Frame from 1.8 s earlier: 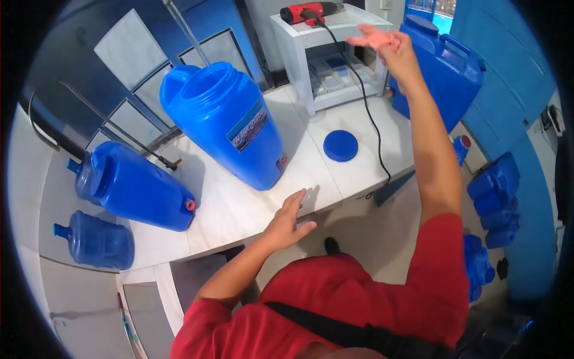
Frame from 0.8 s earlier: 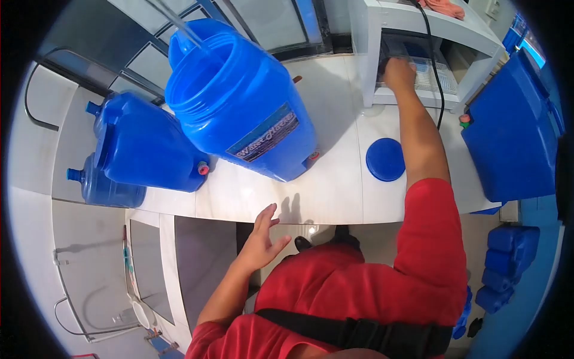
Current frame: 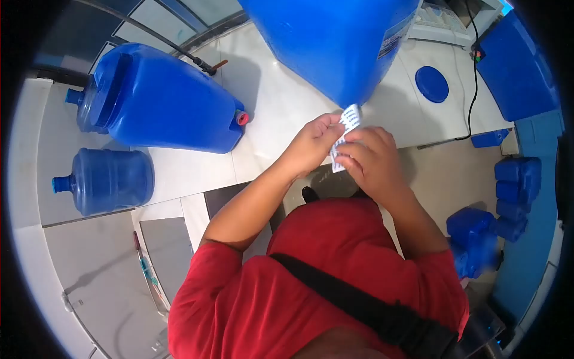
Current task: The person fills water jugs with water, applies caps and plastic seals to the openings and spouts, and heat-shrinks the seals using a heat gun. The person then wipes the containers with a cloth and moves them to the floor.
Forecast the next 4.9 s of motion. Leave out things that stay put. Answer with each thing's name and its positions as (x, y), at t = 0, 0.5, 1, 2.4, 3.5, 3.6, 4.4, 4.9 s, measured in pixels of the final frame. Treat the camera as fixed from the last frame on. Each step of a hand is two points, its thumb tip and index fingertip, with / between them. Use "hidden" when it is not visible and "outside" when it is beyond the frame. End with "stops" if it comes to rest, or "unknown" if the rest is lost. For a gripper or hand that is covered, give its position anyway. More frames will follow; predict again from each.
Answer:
printed plastic cap seal: (344, 135) (345, 142) (380, 124) (300, 116) (74, 146) (67, 112) (100, 110) (117, 96)
bunch of spare printed plastic seals: (349, 124) (348, 133) (434, 76) hidden hidden hidden hidden hidden
left hand: (343, 124)/(352, 124) (351, 133)/(360, 139) (398, 127)/(397, 130) (319, 119)/(317, 106) (96, 201)/(75, 169) (74, 147)/(59, 129) (74, 107)/(72, 69) (120, 83)/(125, 43)
right hand: (346, 160)/(348, 150) (356, 123)/(354, 127) (442, 69)/(438, 71) (410, 114)/(407, 111) (57, 133)/(75, 105) (56, 103)/(73, 76) (102, 92)/(109, 65) unknown

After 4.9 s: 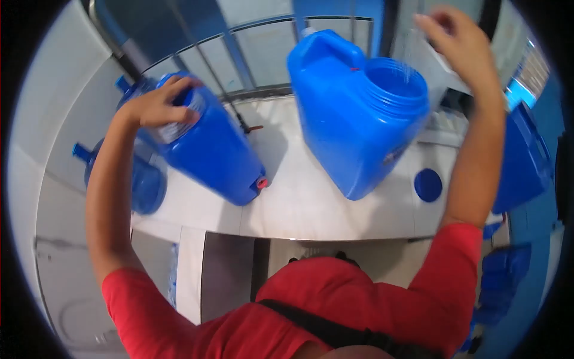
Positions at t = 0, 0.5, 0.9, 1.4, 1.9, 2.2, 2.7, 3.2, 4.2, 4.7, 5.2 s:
pink cloth: (473, 71) (473, 71) (473, 71) (464, 67) (540, 137) (543, 226) (508, 261) (500, 76) (478, 76) stops
red and black heat gun: (447, 47) (447, 47) (447, 47) (447, 47) (447, 47) (447, 47) (447, 47) (447, 47) (515, 123) (478, 289) (313, 192)
left hand: (193, 120)/(200, 83) (140, 95)/(140, 87) (139, 102)/(133, 90) (150, 118)/(129, 112) (131, 107)/(116, 90) (125, 111)/(114, 82) (133, 90)/(125, 58) (142, 167)/(115, 104) (166, 128)/(160, 84) (168, 149)/(161, 84) (163, 142)/(195, 85)
right hand: (422, 21)/(433, 23) (482, 59)/(488, 64) (474, 59)/(481, 65) (470, 69)/(472, 67) (534, 131)/(533, 124) (540, 222)/(541, 220) (508, 253)/(507, 256) (497, 79)/(501, 63) (520, 109)/(513, 103) (444, 299)/(480, 245) (318, 245)/(310, 216)

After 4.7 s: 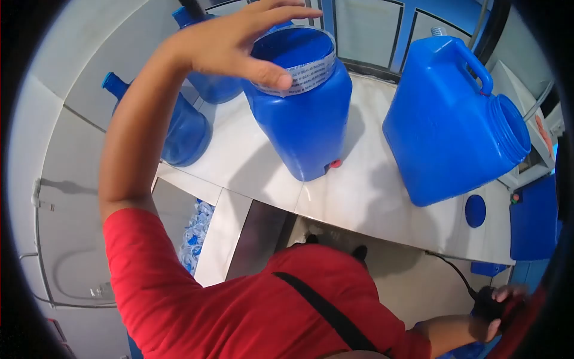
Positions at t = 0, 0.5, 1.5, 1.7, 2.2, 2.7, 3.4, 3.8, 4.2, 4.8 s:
red and black heat gun: (516, 319) (450, 210) (428, 187) (425, 186) (428, 192) (437, 186) (452, 157) (453, 181) (548, 248) (534, 106)
left hand: (323, 105)/(305, 7) (280, 88)/(337, 31) (318, 34)/(293, 4) (332, 31)/(315, 10) (327, 23)/(321, 11) (319, 20)/(318, 9) (294, 19)/(278, 18) (374, 2)/(375, 36) (317, 87)/(325, 29) (353, 53)/(335, 43)
right hand: (494, 322)/(524, 286) (435, 262)/(443, 234) (426, 239)/(428, 207) (418, 240)/(423, 207) (417, 250)/(417, 224) (421, 243)/(427, 208) (431, 227)/(433, 181) (441, 244)/(439, 203) (521, 286)/(534, 250) (533, 119)/(539, 118)

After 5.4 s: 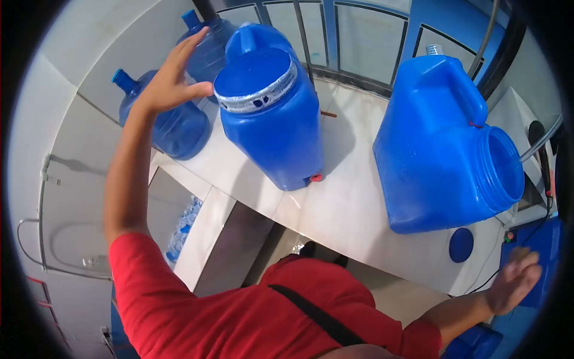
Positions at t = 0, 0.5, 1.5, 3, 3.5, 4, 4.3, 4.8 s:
printed plastic cap seal: (259, 94) (259, 94) (262, 287) hidden hidden hidden hidden hidden
blue jug with blue cap and red spout: (271, 115) (271, 115) (284, 266) outside stops
left hand: (220, 100)/(219, 36) (249, 108)/(270, 49) (241, 253)/(229, 247) (443, 348)/(444, 344) (404, 307)/(403, 305) outside outside outside
right hand: (519, 286)/(526, 266) (331, 240)/(329, 225) (311, 324)/(366, 301) outside outside outside/(292, 357) outside/(282, 355) (275, 357)/(271, 350)

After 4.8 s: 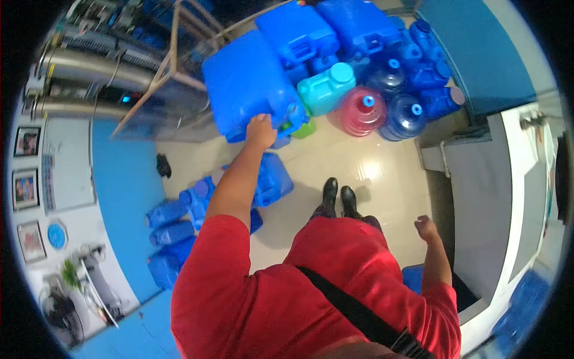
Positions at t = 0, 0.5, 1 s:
large blue jug with handle: (251, 85) (235, 65) (480, 179)
left hand: (274, 129)/(268, 115) (262, 65)/(253, 58) (496, 275)/(510, 263)
right hand: (415, 222)/(420, 218) (392, 265)/(396, 263) (384, 296)/(390, 291)

